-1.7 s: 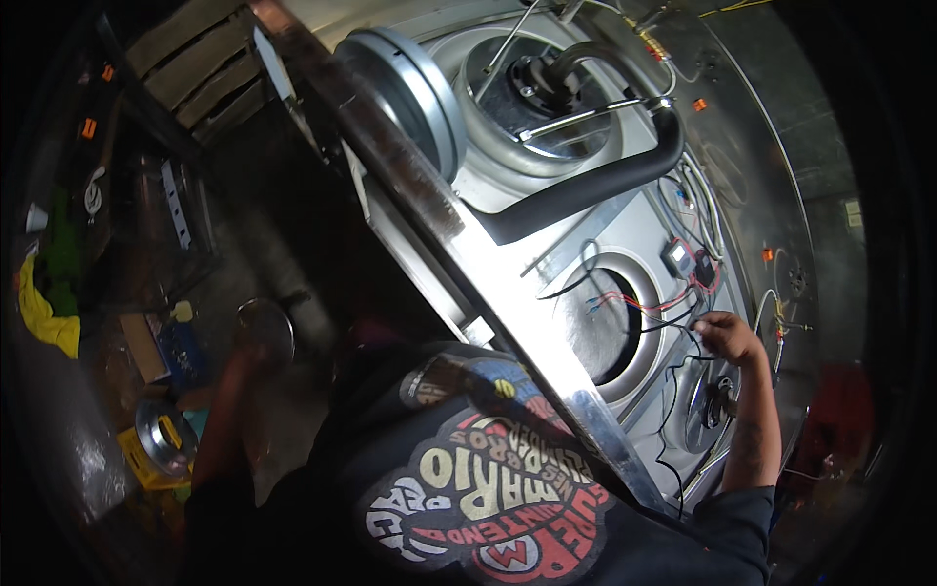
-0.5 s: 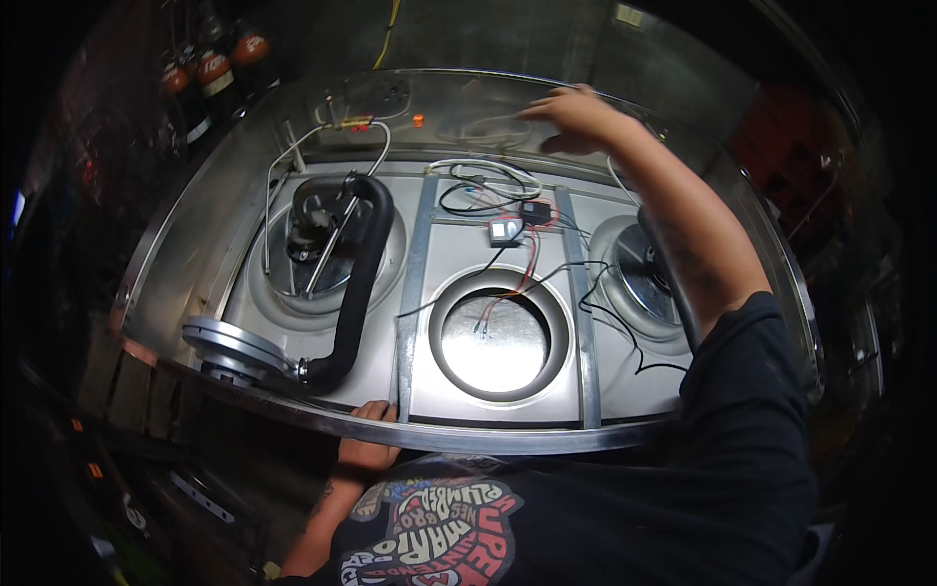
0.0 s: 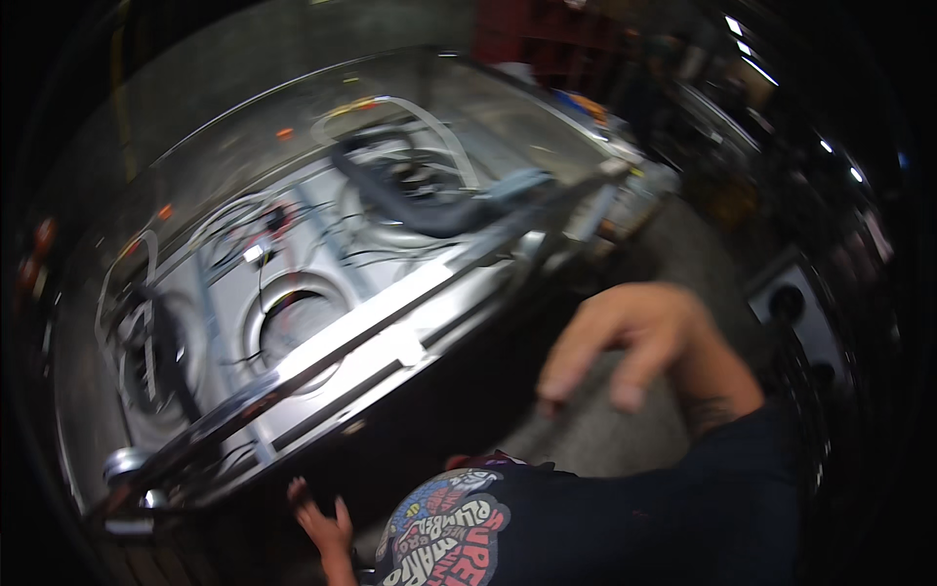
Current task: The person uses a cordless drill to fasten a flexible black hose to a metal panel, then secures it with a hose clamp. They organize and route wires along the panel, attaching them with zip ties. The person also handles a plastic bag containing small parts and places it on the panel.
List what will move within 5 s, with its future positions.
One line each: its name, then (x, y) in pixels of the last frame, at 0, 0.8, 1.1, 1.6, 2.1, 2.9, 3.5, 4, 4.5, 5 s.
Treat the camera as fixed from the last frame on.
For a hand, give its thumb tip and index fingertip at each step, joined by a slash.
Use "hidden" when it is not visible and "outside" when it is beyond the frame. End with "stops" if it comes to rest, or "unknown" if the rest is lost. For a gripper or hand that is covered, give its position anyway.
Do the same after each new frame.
clear plastic bag of black zip ties: hidden (543, 134) (543, 134) (543, 134) (541, 134) (665, 85) (499, 104) (137, 271) (97, 244) (143, 303)
left hand: (339, 501)/(305, 481) (523, 420)/(510, 418) (538, 375)/(526, 375) (573, 335)/(560, 340) (629, 338)/(617, 349) (680, 246)/(646, 241) (600, 165)/(551, 151) (175, 389)/(155, 359) (82, 336)/(88, 311) (113, 327)/(120, 308)
right hand: (609, 411)/(545, 391) (641, 340)/(627, 333) (641, 263)/(630, 255) (582, 133)/(580, 128) (553, 120)/(550, 120) (675, 50)/(667, 39) (538, 19)/(524, 6) (197, 169)/(183, 168) (161, 186)/(148, 205) (174, 324)/(165, 319)

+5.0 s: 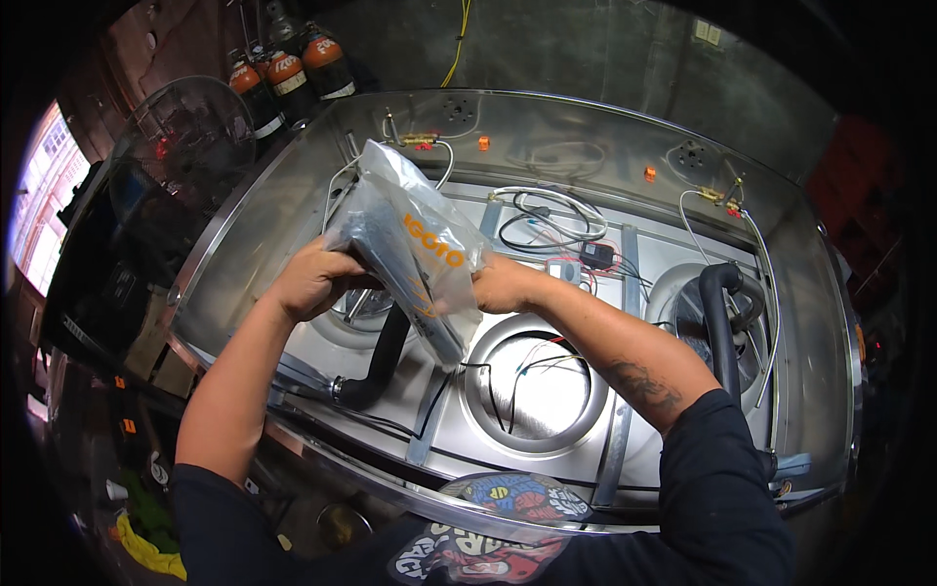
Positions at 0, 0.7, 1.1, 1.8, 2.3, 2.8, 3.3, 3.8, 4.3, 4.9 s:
clear plastic bag of black zip ties: (413, 252) (524, 225) (538, 247) stops
long black electrical cable: (628, 352) (628, 352) (628, 352) (628, 352) (628, 352) (629, 433) (538, 442) (546, 433) (545, 458) (543, 462)
black zip tie: hidden hidden (576, 200) (613, 390) (617, 493) (651, 508) (667, 523) (651, 485) (632, 484) (628, 486)
left hand: (357, 256)/(379, 238) (400, 296)/(407, 244) (402, 301)/(410, 257) (531, 425)/(544, 410) (601, 500)/(585, 504) (638, 501)/(660, 490) (564, 488)/(580, 486) (574, 478)/(584, 473) (583, 497)/(570, 503) (587, 505)/(578, 509)
right hand: (439, 313)/(427, 285) (562, 229)/(570, 229) (555, 174)/(555, 184) (642, 568)/(642, 567) (638, 489)/(635, 488) (649, 512)/(651, 508) (656, 521)/(656, 520) (651, 484)/(650, 485) (625, 487)/(630, 484) (628, 488)/(635, 481)

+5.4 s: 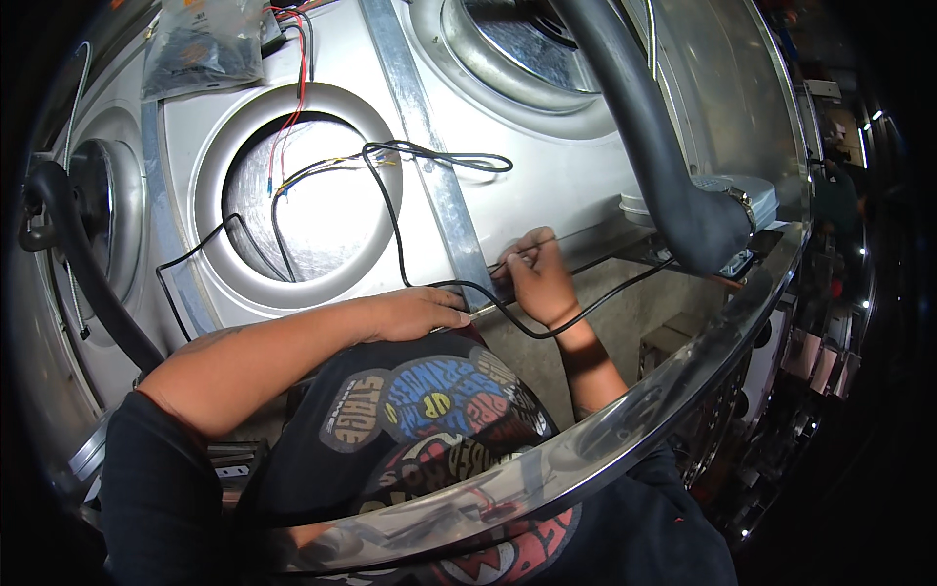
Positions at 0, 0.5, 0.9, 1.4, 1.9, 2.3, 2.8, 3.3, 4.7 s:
long black electrical cable: (401, 258) (401, 248) (404, 247) (407, 243) (407, 242) (406, 244) (401, 247) (394, 245) (411, 218)
black zip tie: (509, 258) (523, 242) (522, 244) (523, 238) (526, 243) (502, 254) (496, 256) (483, 266) (491, 261)
left hand: (470, 319)/(463, 306) (437, 315)/(439, 280) (427, 310)/(439, 273) (412, 287)/(442, 266) (419, 288)/(444, 268) (418, 290)/(442, 271) (412, 296)/(431, 279) (412, 296)/(427, 278) (428, 288)/(419, 254)
right hand: (517, 251)/(524, 244) (533, 230)/(543, 227) (531, 235)/(542, 231) (529, 231)/(544, 223) (537, 236)/(571, 200) (521, 254)/(518, 242) (522, 252)/(521, 251) (495, 258)/(495, 254) (504, 258)/(506, 254)

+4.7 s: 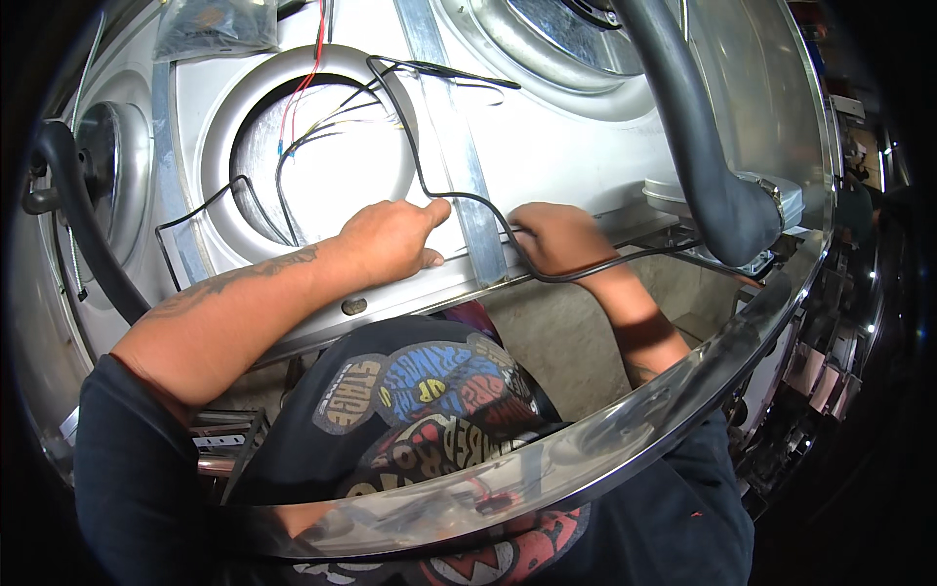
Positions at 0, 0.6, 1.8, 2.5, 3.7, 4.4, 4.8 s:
long black electrical cable: (425, 188) (424, 191) (424, 191) (424, 191) (421, 189) (408, 188) (411, 175)
left hand: (437, 261)/(430, 225) (449, 264)/(450, 239) (448, 283)/(447, 257) (443, 274)/(445, 266) (429, 251)/(435, 240) (465, 249)/(483, 241) (477, 230)/(478, 218)
right hand: (519, 235)/(522, 232) (518, 229)/(521, 226) (506, 232)/(511, 234) (507, 233)/(509, 234) (499, 236)/(501, 233) (502, 257)/(502, 245) (506, 250)/(503, 243)

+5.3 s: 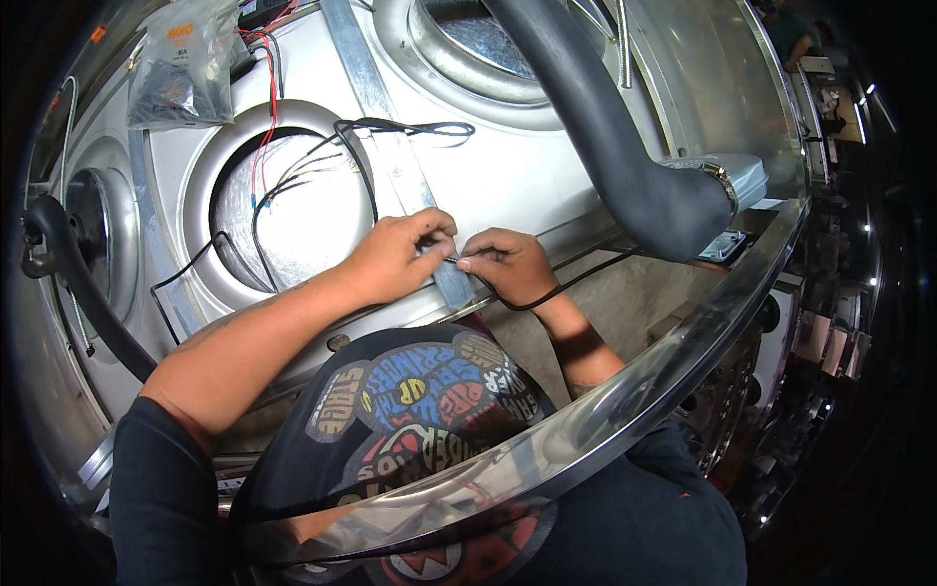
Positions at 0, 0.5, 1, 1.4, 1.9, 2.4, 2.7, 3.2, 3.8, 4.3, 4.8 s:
long black electrical cable: (376, 218) (381, 249) (383, 232) (382, 226) (384, 223) (386, 223) (388, 222) (399, 268) (372, 226) (372, 214) (363, 174)
black zip tie: (455, 258) (440, 270) (457, 255) (458, 257) (459, 256) (460, 255) (462, 257) (450, 271) (442, 258) stops
left hand: (438, 247)/(447, 235) (381, 293)/(403, 284) (446, 263)/(448, 258) (446, 262)/(444, 259) (447, 260)/(445, 259) (448, 262)/(445, 259) (451, 260)/(449, 257) (395, 260)/(417, 235) (359, 217)/(343, 192) (373, 110)/(370, 96) (428, 236)/(443, 209)
right hand: (461, 267)/(464, 257) (461, 269)/(463, 260) (462, 264)/(466, 255) (463, 262)/(467, 256) (465, 261)/(468, 255) (463, 263)/(465, 255) (468, 264)/(468, 255) (458, 280)/(457, 285) (541, 271)/(534, 258) (501, 286)/(503, 286) (494, 288)/(495, 285)

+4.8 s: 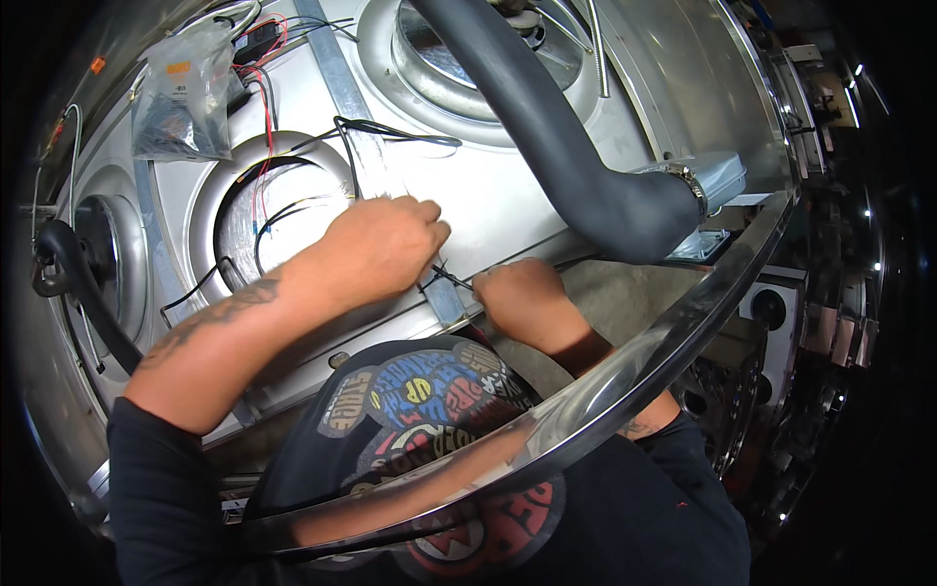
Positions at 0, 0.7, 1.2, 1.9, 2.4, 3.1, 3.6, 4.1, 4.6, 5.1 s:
long black electrical cable: (359, 198) (368, 228) (367, 254) (366, 256) (363, 264) (369, 254) (374, 228) (387, 147) (332, 105) (352, 87)
black zip tie: (436, 274) (450, 282) (453, 287) (445, 290) (441, 291) (455, 280) (440, 292) stops
left hand: (421, 253)/(435, 227) (445, 272)/(431, 267) (398, 324)/(395, 319) (425, 317)/(421, 310) (415, 325)/(413, 317) (421, 314)/(413, 305) (386, 201)/(357, 167) (382, 70)/(379, 80) outside (330, 152)/(321, 154)
right hand: (488, 300)/(490, 298) (466, 315)/(454, 300) (467, 309)/(459, 296) (474, 330)/(473, 308) (484, 318)/(485, 305) (472, 295)/(475, 289) (466, 278)/(466, 247) (364, 156)/(374, 125) (352, 145)/(343, 104) (346, 121)/(324, 93)

